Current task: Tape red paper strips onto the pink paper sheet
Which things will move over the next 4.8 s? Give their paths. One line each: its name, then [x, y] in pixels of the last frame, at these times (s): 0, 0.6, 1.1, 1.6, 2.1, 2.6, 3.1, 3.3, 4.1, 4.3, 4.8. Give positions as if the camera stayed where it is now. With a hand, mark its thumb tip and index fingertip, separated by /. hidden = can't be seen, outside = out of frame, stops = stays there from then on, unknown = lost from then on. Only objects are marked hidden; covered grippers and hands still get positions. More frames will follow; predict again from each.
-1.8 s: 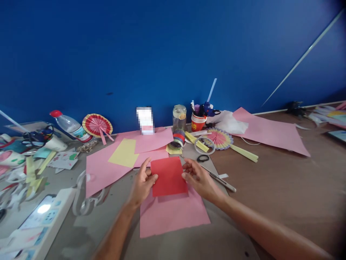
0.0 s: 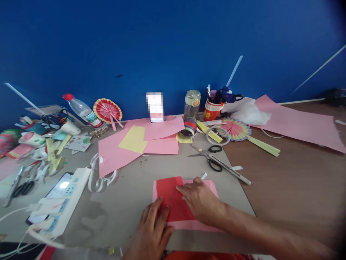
left hand: [170, 226]/[169, 207] [169, 224]/[168, 207] [167, 222]/[167, 207] [168, 217]/[168, 209] [168, 214]/[168, 207] [169, 214]/[168, 204] [168, 211]/[167, 196] [167, 211]/[166, 194] [165, 210]/[166, 192] stops
right hand: [184, 196]/[181, 195] [183, 204]/[182, 205] [182, 206]/[178, 203] unknown

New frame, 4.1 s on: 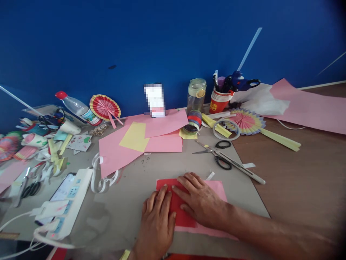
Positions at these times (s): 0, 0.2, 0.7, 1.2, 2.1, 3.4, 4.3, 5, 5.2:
left hand: [170, 211]/[170, 193] [170, 211]/[171, 192] [169, 211]/[170, 193] [168, 210]/[169, 194] [165, 210]/[167, 194] [166, 208]/[167, 195] [165, 208]/[171, 193] [164, 202]/[170, 192] [166, 197]/[170, 192]
right hand: [180, 204]/[173, 188] [180, 204]/[173, 189] [180, 205]/[174, 194] [179, 205]/[175, 195] [180, 209]/[175, 201] [193, 180]/[195, 185] [194, 185]/[192, 191] [216, 163]/[205, 158] [234, 147]/[224, 142]

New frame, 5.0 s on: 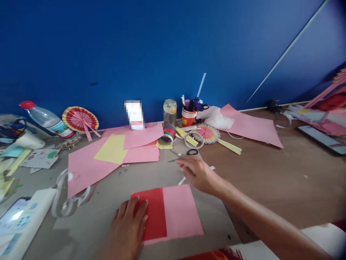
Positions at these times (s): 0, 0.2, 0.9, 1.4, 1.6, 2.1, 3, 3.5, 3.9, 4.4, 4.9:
white tape roll: [194, 140] [194, 140] [194, 140] [193, 139] [193, 138] [192, 138] [147, 172] stops
left hand: [140, 214]/[146, 203] [142, 208]/[146, 202] [141, 174]/[144, 179] [133, 172]/[136, 174] [134, 173]/[137, 174] [134, 173]/[138, 174] [135, 175]/[139, 176] [132, 177]/[130, 163] [131, 174]/[136, 174] [129, 174]/[130, 169] [142, 183]/[138, 164]
right hand: [184, 167]/[176, 164] [197, 154]/[190, 150] [180, 145]/[174, 141] [186, 150]/[182, 148] [190, 149]/[185, 147] [184, 147]/[183, 148] [151, 179]/[156, 180] [151, 186]/[149, 187] stops

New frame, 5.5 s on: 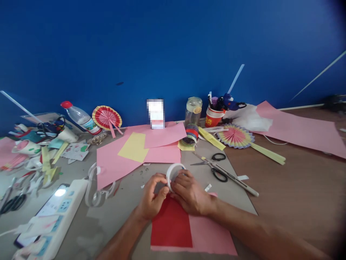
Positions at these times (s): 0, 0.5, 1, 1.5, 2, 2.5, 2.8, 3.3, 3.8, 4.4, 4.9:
white tape roll: [177, 177] [176, 176] [174, 173] [178, 173] [177, 171] [175, 176] [174, 172] [168, 171] [181, 171] [180, 171] [176, 174]
left hand: [166, 188]/[168, 181] [166, 186]/[166, 183] [165, 181]/[162, 171] [172, 189]/[176, 182] [162, 187]/[164, 173] [164, 178]/[165, 176] [165, 176]/[164, 174] [168, 184]/[165, 169] [171, 190]/[173, 172] [169, 188]/[172, 171] [164, 185]/[166, 168]
right hand: [173, 192]/[170, 190] [174, 193]/[170, 190] [176, 190]/[166, 185] [179, 180]/[177, 180] [181, 188]/[177, 188] [186, 180]/[181, 167] [178, 183]/[173, 177] [177, 180]/[173, 180] [177, 181]/[178, 186] [176, 182]/[177, 184] [174, 188]/[173, 188]

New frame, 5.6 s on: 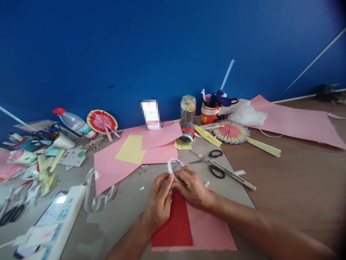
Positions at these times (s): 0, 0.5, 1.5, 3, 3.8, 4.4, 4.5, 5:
white tape roll: [177, 171] [173, 179] [173, 169] [177, 167] [197, 187] [201, 189] [199, 188] [196, 183]
left hand: [167, 191]/[173, 174] [163, 185]/[169, 178] [163, 185]/[160, 168] [157, 183]/[161, 182] [152, 199]/[155, 202] stops
right hand: [173, 181]/[174, 184] [176, 188]/[171, 186] [172, 182]/[167, 179] [171, 179]/[175, 180] [199, 198]/[207, 209] [195, 198]/[198, 201] [194, 199]/[197, 203] [192, 192]/[197, 202]

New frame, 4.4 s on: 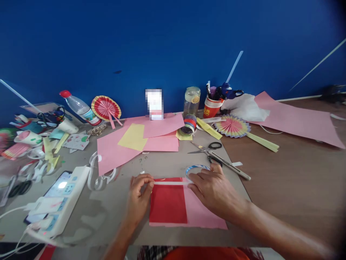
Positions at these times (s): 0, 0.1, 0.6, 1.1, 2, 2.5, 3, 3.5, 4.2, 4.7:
white tape roll: [198, 174] [196, 173] [194, 169] [191, 168] stops
right hand: [192, 181]/[194, 185] [191, 182]/[194, 186] [190, 177]/[193, 185] [187, 176]/[192, 183] stops

